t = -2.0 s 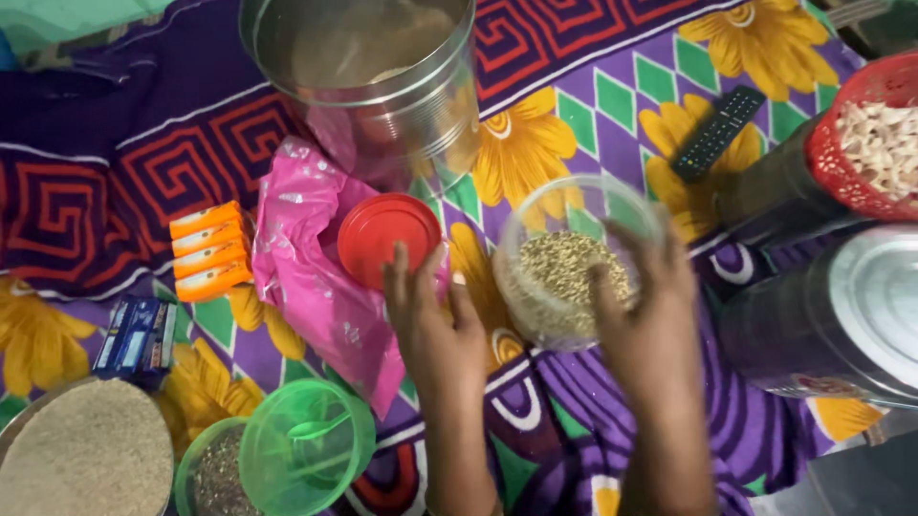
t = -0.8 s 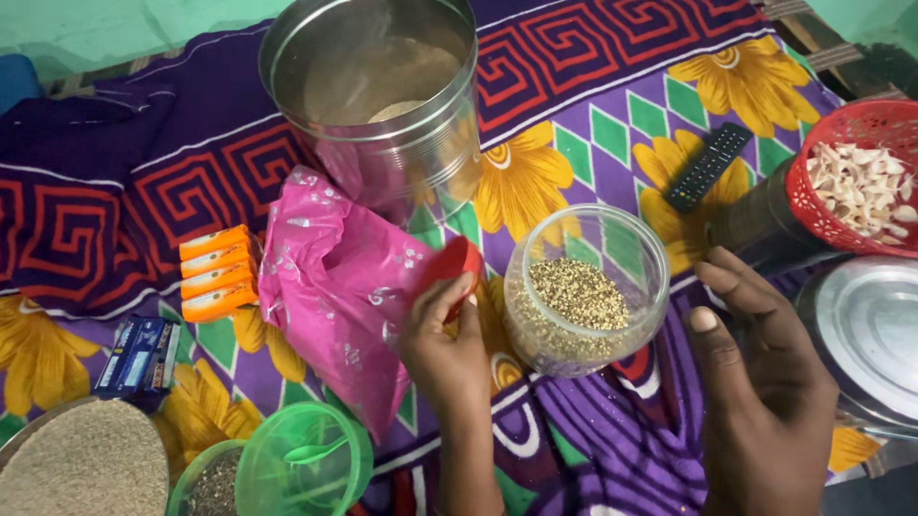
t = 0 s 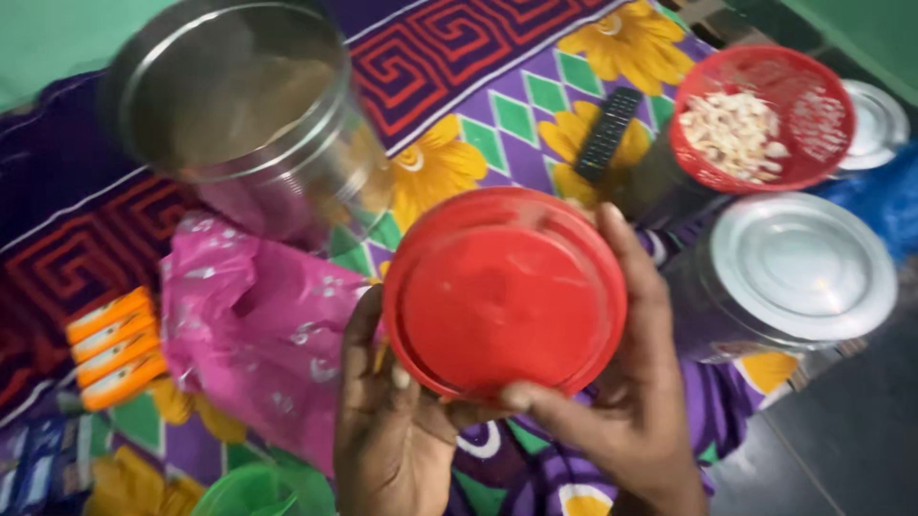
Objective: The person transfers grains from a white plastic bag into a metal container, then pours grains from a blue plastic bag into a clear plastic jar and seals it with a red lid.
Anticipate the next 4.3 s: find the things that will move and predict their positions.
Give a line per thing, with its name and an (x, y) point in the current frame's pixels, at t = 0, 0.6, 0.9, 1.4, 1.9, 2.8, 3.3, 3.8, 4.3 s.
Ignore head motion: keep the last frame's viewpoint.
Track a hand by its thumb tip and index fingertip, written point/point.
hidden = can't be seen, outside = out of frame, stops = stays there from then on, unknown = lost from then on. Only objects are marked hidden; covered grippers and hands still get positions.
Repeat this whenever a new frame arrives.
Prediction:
red plastic lid: (503, 294) (504, 248) (500, 251) (497, 260) (499, 260) (494, 264) (502, 258) (498, 266) (507, 264)
left hand: (402, 365)/(375, 291) (451, 315)/(420, 268) (452, 311)/(419, 265) (465, 316)/(420, 265) (476, 332)/(421, 282) (462, 333)/(410, 297) (479, 322)/(435, 279) (469, 328)/(400, 280) (542, 344)/(408, 247)
right hand: (499, 406)/(599, 218) (498, 318)/(539, 212) (497, 316)/(533, 218) (518, 332)/(535, 236) (551, 288)/(571, 236) (575, 276)/(574, 260) (562, 272)/(572, 225) (561, 338)/(561, 284) (562, 329)/(573, 280)

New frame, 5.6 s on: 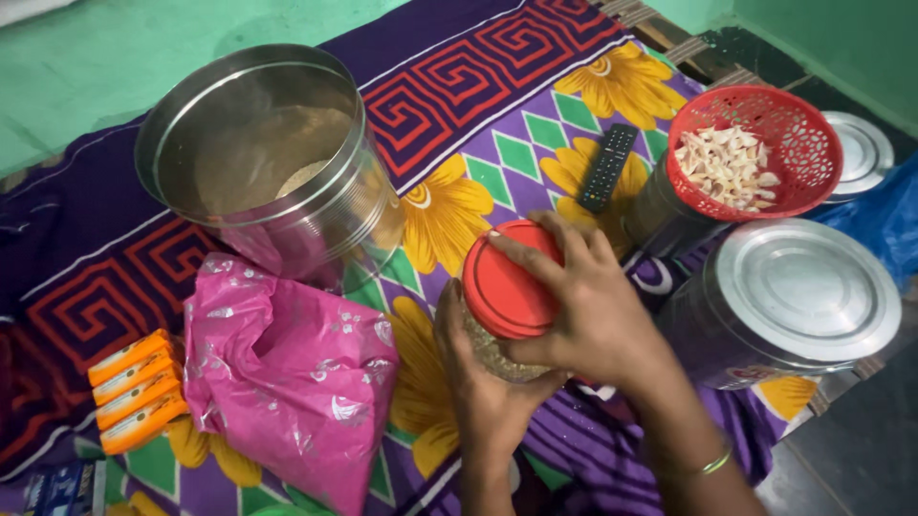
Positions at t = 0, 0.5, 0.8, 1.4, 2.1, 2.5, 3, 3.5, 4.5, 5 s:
left hand: (572, 362)/(454, 286) (531, 333)/(450, 289) (573, 367)/(450, 289) (569, 364)/(450, 293) (574, 362)/(448, 286) (562, 358)/(449, 288) (577, 358)/(450, 289) (562, 357)/(449, 294) (553, 337)/(451, 293) (591, 346)/(460, 285)
right hand: (513, 352)/(495, 236) (457, 314)/(515, 223) (529, 371)/(462, 251) (478, 332)/(471, 251) (524, 363)/(449, 272) (462, 318)/(462, 235) (479, 351)/(467, 246) (461, 325)/(468, 238) (456, 310)/(476, 226) (499, 340)/(453, 268)

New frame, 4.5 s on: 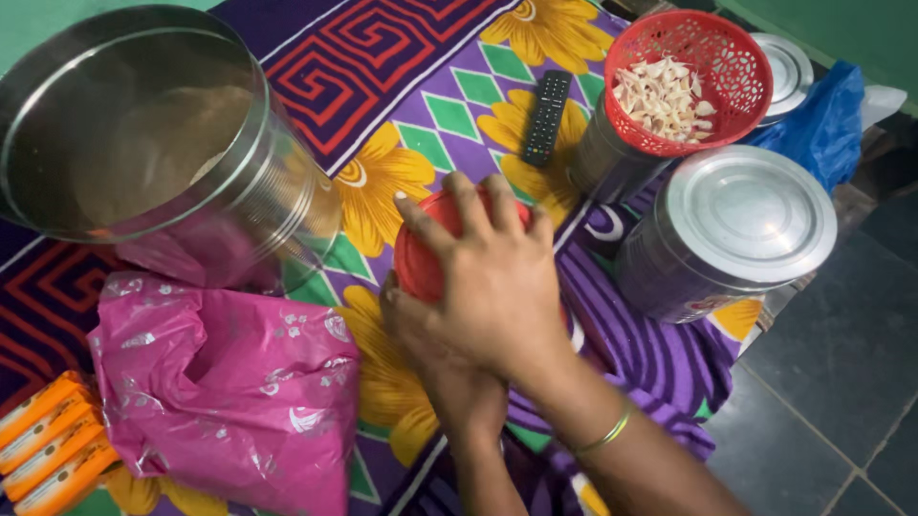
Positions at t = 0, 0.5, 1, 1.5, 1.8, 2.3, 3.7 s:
red plastic lid: (466, 254) (471, 251) (466, 256) (468, 250) (472, 245) (513, 254) (566, 182)
clear plastic jar of grains: (470, 288) (479, 283) (467, 288) (471, 279) (477, 281) (504, 287) (564, 228)
left hand: (512, 311)/(393, 282) (551, 315)/(399, 274) (529, 311)/(396, 285) (530, 308)/(406, 269) (531, 329)/(385, 283) (537, 360)/(441, 282) (506, 363)/(486, 320)
right hand: (399, 302)/(405, 204) (452, 327)/(388, 255) (422, 322)/(388, 246) (404, 300)/(383, 222) (578, 254)/(575, 216) (560, 290)/(531, 285) (557, 307)/(598, 280)

